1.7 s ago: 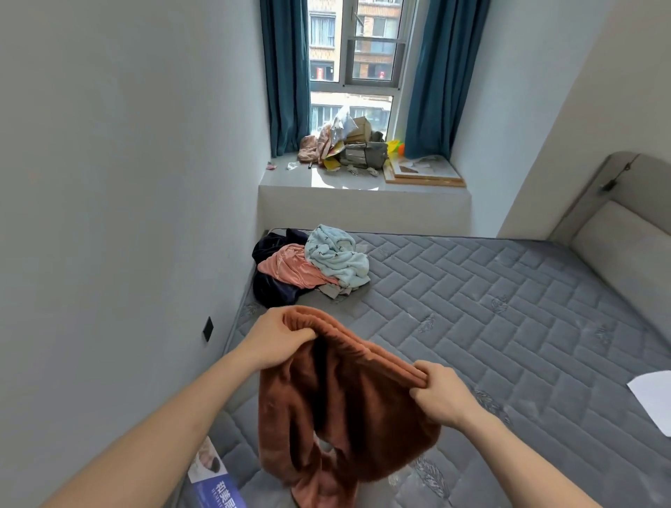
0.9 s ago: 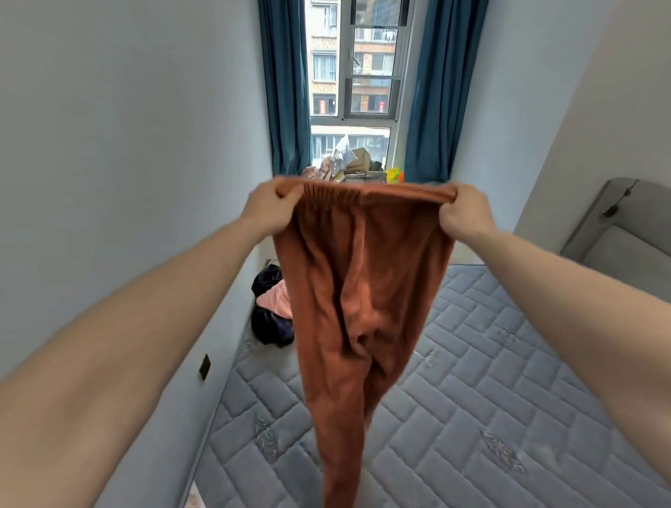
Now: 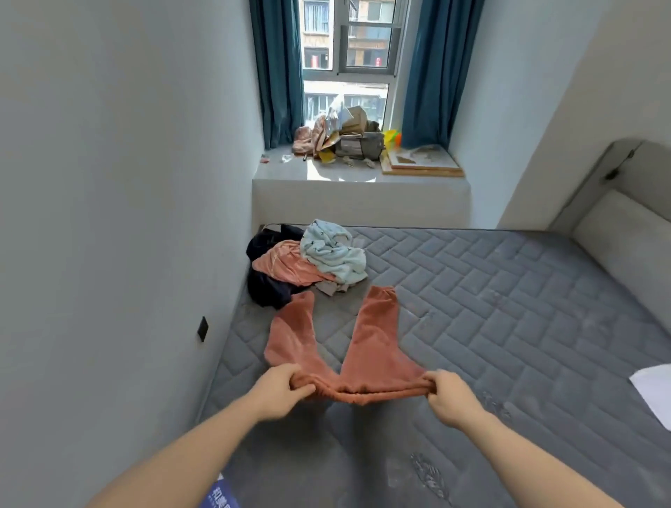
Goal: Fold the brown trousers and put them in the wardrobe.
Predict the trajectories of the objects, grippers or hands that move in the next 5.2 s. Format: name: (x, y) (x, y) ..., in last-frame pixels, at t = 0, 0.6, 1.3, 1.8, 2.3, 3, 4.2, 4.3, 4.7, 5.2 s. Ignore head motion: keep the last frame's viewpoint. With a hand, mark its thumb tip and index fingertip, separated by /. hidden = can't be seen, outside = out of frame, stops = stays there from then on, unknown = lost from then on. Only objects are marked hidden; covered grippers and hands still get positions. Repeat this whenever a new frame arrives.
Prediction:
rust-brown fleece trousers: (354, 361) (338, 419) (357, 409) (358, 406) (356, 411) (367, 410) (378, 391) (375, 391) (370, 369) (378, 376)
left hand: (313, 390)/(296, 392) (298, 485)/(295, 481) (354, 467)/(363, 446) outside outside/(368, 494) (378, 479)/(382, 475) (337, 404)/(308, 377) (336, 404)/(308, 375) (336, 406)/(307, 374) (336, 405)/(307, 369)
right hand: (432, 400)/(417, 395) (421, 491)/(404, 486) outside outside/(429, 504) (388, 481)/(388, 484) (388, 472)/(400, 467) (373, 376)/(380, 358) (364, 370)/(369, 352) (373, 330)/(374, 336) (382, 346)/(373, 331)

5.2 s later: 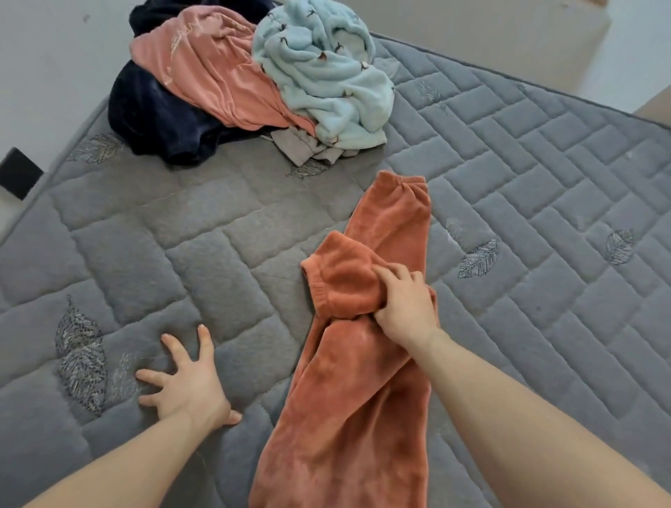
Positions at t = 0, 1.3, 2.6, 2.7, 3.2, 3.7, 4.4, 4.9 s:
rust-brown fleece trousers: (356, 372) (350, 453) (378, 482) (371, 454) (361, 406) outside outside (334, 501)
left hand: (248, 413)/(200, 322) outside (319, 460)/(321, 480) (307, 416)/(305, 437) outside/(257, 492) outside (262, 448)/outside outside
right hand: (383, 307)/(372, 269) outside outside (484, 485)/(446, 507) outside outside (510, 495)/(455, 505) outside

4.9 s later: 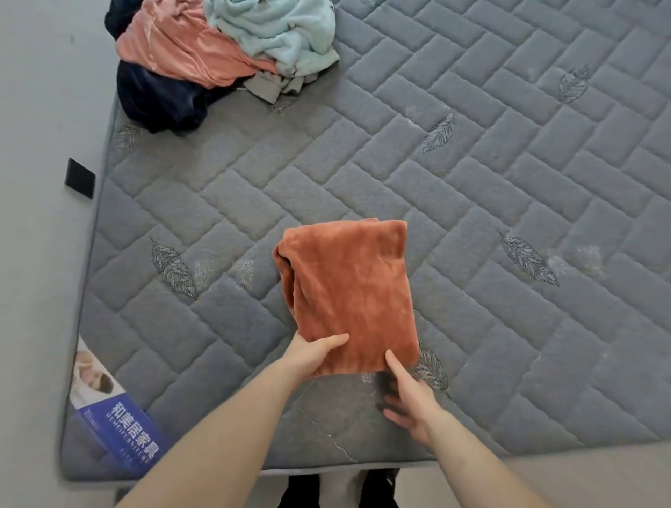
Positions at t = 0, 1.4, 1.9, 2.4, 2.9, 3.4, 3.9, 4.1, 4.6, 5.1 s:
rust-brown fleece trousers: (348, 295) (409, 381) (469, 407) outside hidden hidden hidden hidden hidden hidden
left hand: (351, 332)/(321, 326) (394, 365)/(348, 321) (454, 393)/(437, 391) outside unknown
right hand: (381, 352)/(392, 370) (441, 391)/(473, 376) (519, 417)/(509, 387) outside unknown

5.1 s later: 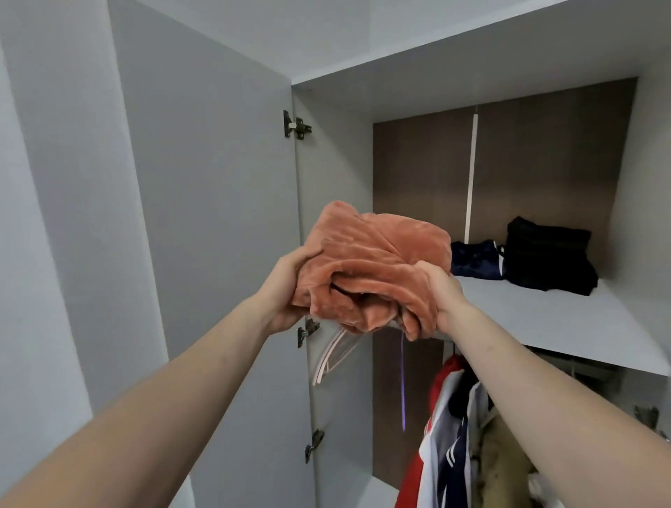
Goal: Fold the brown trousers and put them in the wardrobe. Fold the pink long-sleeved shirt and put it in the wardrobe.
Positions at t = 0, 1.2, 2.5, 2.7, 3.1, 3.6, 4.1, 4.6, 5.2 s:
rust-brown fleece trousers: (375, 270) (442, 265) hidden hidden hidden hidden hidden hidden hidden
left hand: (325, 247)/(345, 263) (410, 270)/(407, 260) unknown
right hand: (412, 267)/(416, 266) (440, 250)/(440, 241) unknown

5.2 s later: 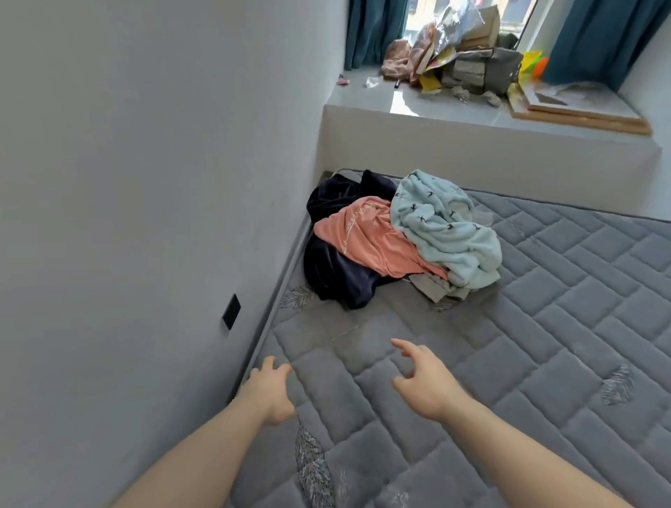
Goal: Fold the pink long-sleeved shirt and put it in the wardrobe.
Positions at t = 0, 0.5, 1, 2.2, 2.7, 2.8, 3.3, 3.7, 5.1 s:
pink long-sleeved shirt: (371, 239) (371, 239) (371, 239) (398, 293) (487, 424) outside outside outside outside
dark navy velvet garment: (338, 270) (338, 270) (344, 281) (379, 371) (346, 300) stops
left hand: (293, 408)/(289, 368) (302, 418)/(293, 352) (303, 417)/(297, 346) (372, 376)/(383, 363) unknown
right hand: (396, 376)/(391, 339) (346, 314)/(347, 296) (370, 326)/(364, 326) outside outside unknown

